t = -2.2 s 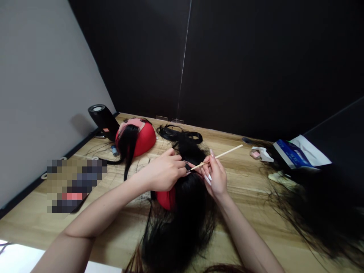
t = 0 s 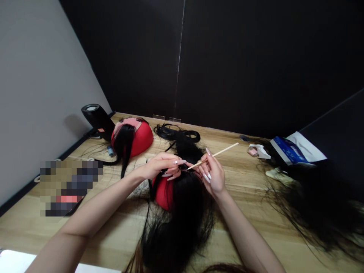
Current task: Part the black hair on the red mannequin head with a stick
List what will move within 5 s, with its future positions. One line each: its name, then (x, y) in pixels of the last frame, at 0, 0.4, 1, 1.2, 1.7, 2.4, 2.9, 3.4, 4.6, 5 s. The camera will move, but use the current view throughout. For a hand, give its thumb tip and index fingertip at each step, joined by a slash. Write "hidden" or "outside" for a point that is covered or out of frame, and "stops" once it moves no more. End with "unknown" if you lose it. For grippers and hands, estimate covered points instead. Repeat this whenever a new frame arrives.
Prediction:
thin wooden stick: (213, 156) (213, 156) (212, 154) (212, 154) (212, 155) (213, 154) (223, 155) (230, 162) (229, 166) (226, 169)
left hand: (182, 163)/(172, 174) (184, 157)/(170, 167) (185, 157)/(170, 166) (184, 156)/(170, 166) (183, 156)/(171, 165) (183, 155)/(171, 164) (182, 154)/(170, 167) (181, 156)/(173, 173) (180, 154)/(171, 172) (180, 155)/(170, 173)
right hand: (208, 152)/(203, 161) (207, 153)/(203, 161) (206, 151)/(201, 162) (205, 151)/(201, 162) (205, 151)/(201, 161) (205, 152)/(201, 162) (208, 155)/(201, 164) (204, 163)/(197, 168) (202, 167)/(194, 168) (199, 168)/(191, 170)

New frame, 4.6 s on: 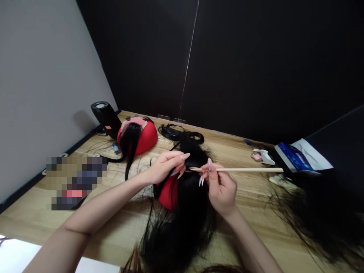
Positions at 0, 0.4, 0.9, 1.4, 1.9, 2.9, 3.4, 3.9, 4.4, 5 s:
thin wooden stick: (237, 170) (234, 172) (236, 166) (231, 158) (231, 159) (209, 153) (223, 156) (232, 158) (235, 175) (247, 203)
loose lock of black hair: (159, 186) (160, 185) (160, 187) (159, 191) (158, 191) (156, 193) (157, 187) (151, 174) (154, 181) (152, 185)
left hand: (188, 155)/(178, 173) (188, 156)/(178, 173) (188, 158)/(177, 173) (191, 162)/(180, 176) (190, 158)/(179, 176) (188, 159)/(178, 176) (182, 152)/(172, 169) (172, 141)/(162, 159) (180, 148)/(168, 165) (178, 148)/(165, 163)
right hand: (209, 169)/(201, 169) (206, 169)/(199, 172) (211, 167)/(203, 170) (214, 156)/(210, 165) (215, 159)/(209, 167) (197, 163)/(194, 169) (202, 163)/(200, 170) (224, 154)/(215, 164) (208, 172)/(201, 174) (219, 184)/(211, 178)

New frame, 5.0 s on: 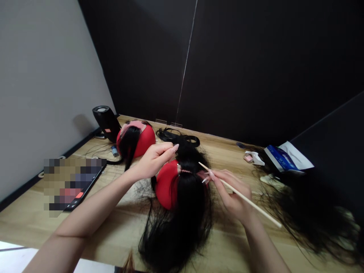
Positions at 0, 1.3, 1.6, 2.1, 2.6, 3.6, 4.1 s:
thin wooden stick: (238, 193) (208, 165) (228, 156) (236, 156) (216, 162) (238, 157) (213, 158)
loose lock of black hair: (154, 180) (166, 170) (157, 165) (166, 168) (166, 176) (168, 169) (172, 172)
left hand: (177, 147)/(166, 161) (185, 131)/(175, 151) (178, 125)/(167, 147) (185, 135)/(178, 150) (190, 138)/(182, 152) (193, 141)/(189, 153) (197, 145)/(189, 161)
right hand: (214, 180)/(206, 174) (185, 161)/(184, 163) (211, 149)/(210, 153) (216, 147)/(215, 138) (196, 149)/(191, 147) (216, 153)/(218, 140) (199, 151)/(193, 151)

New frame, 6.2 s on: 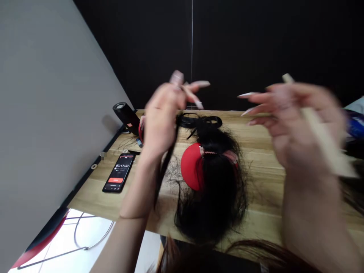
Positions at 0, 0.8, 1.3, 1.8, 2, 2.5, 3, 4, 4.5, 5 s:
thin wooden stick: (314, 124) (234, 131) (298, 123) (253, 134) (256, 136) (257, 131) (254, 130) (255, 131) (258, 136) (256, 139)
loose lock of black hair: (167, 158) hidden hidden (184, 144) (184, 145) (184, 143) (184, 146) (185, 145) hidden hidden
left hand: (191, 89)/(195, 115) (220, 115)/(210, 135) (216, 138)/(208, 152) (220, 174)/(211, 180) (219, 174)/(209, 180) (218, 173)/(209, 179) (217, 172)/(209, 179) (217, 173)/(209, 179) (210, 146)/(204, 152) (219, 152)/(210, 153)
right hand: (252, 109)/(255, 95) (218, 128)/(219, 126) (302, 93)/(253, 114) (223, 138)/(226, 145) (225, 137)/(228, 144) (227, 138)/(228, 147) (226, 138)/(226, 146) (230, 137)/(227, 146) (236, 136)/(232, 144) (238, 136)/(233, 145)

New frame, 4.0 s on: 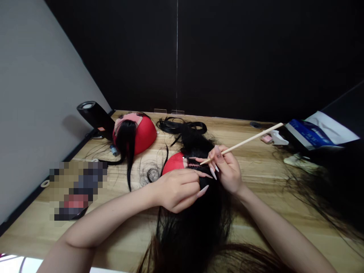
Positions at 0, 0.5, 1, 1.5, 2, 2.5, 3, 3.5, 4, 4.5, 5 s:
thin wooden stick: (241, 144) (243, 150) (242, 153) (240, 151) (233, 151) (232, 150) (230, 148) (230, 148) (232, 150) (231, 148) (240, 149)
loose lock of black hair: (165, 159) hidden hidden hidden (153, 186) (156, 184) (156, 183) (156, 184) (156, 186) (157, 185) (160, 185)
left hand: (201, 194)/(192, 201) (194, 161)/(187, 167) (204, 166)/(194, 166) (198, 169)/(195, 169) (196, 169)/(183, 175) (195, 158)/(179, 170) (196, 158)/(181, 171) (195, 158)/(180, 170) (196, 156)/(180, 170) stops
right hand: (216, 150)/(212, 160) (222, 149)/(217, 158) (224, 149)/(218, 158) (223, 148)/(217, 157) (222, 148)/(217, 156) (222, 147)/(215, 155) (217, 147)/(213, 156) (217, 147)/(213, 156) (222, 149)/(215, 158) (219, 147)/(213, 157) (225, 148)/(216, 156)

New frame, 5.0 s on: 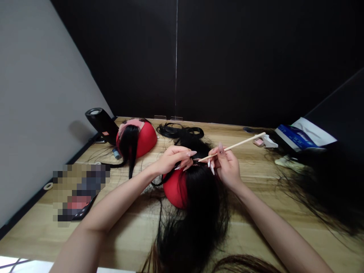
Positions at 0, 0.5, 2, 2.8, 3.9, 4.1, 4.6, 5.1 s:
thin wooden stick: (231, 147) (240, 150) (224, 146) (243, 145) (255, 141) (261, 138) (339, 124) (216, 154)
loose lock of black hair: (163, 179) (166, 178) (166, 178) (166, 178) (140, 155) (148, 166) (173, 175) (162, 148)
left hand: (196, 152)/(181, 166) (191, 149)/(178, 162) (194, 151)/(181, 165) (192, 151)/(180, 166) (137, 113)/(131, 133) (170, 138)/(154, 157) (210, 138)/(192, 155) (175, 106)/(166, 129)
right hand: (219, 147)/(212, 154) (218, 152)/(210, 157) (216, 145)/(211, 154) (222, 149)/(216, 156) (245, 137)/(233, 148) (253, 133)/(241, 144) (350, 105)/(335, 117) (190, 157)/(188, 149)

